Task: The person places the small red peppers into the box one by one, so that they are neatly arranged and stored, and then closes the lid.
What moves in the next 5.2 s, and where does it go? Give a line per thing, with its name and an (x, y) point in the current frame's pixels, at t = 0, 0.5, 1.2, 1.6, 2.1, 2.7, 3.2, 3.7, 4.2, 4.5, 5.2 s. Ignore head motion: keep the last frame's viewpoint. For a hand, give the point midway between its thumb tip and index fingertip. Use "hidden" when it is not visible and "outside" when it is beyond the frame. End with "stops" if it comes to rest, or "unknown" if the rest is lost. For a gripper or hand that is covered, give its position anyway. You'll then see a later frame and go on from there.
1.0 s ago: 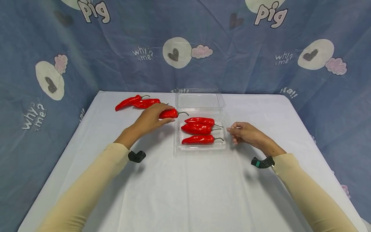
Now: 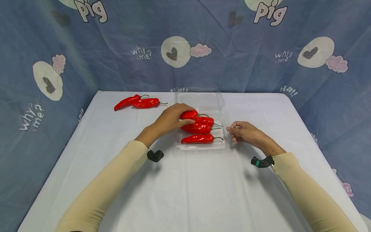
red pepper: (184, 115) (195, 117) (202, 119) stops
left hand: (188, 117) (199, 118) (205, 121) (206, 123) (205, 123) (204, 122) (199, 116) (187, 111) (168, 106) (157, 104) (147, 103)

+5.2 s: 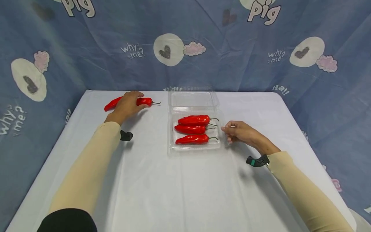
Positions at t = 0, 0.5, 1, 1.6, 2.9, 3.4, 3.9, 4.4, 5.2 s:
red pepper: (140, 102) (140, 104) (138, 107) (140, 113) (159, 118) (175, 119) (187, 121) (193, 126) (196, 129)
left hand: (140, 102) (139, 107) (138, 109) (140, 114) (161, 118) (175, 120) (187, 123) (195, 126) (196, 129)

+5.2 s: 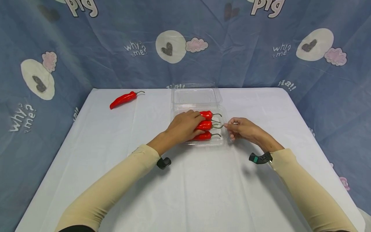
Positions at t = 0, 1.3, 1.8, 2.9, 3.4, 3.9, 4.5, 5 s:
left hand: (198, 126) (184, 121) (166, 117) (134, 100) (127, 98) (125, 98) (124, 98) (124, 101)

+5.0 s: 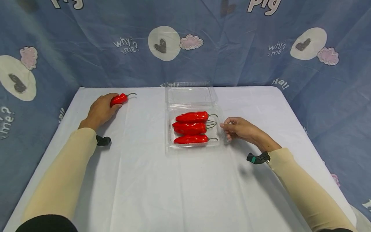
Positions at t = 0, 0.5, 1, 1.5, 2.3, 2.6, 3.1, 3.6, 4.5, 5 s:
curved red pepper: (115, 101) (120, 103) (128, 103) (142, 104) (160, 112) (166, 116) (182, 125) (193, 132) (196, 136) (196, 136)
left hand: (115, 100) (120, 102) (127, 104) (142, 104) (160, 113) (166, 117) (182, 126) (194, 132) (197, 136) (192, 135)

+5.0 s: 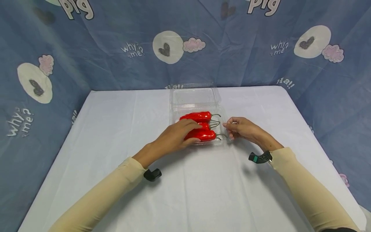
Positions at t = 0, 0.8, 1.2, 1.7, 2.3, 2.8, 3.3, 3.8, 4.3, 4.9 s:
clear plastic box's hinged lid: (194, 95) (194, 95) (194, 95) (194, 95) (193, 91) (193, 82) (194, 80) (198, 93) (199, 116) (198, 121)
left hand: (194, 134) (164, 94) (162, 98) (166, 99) (165, 97) (164, 96) (162, 98) (162, 106) (164, 117) (163, 119)
right hand: (219, 128) (221, 142) stops

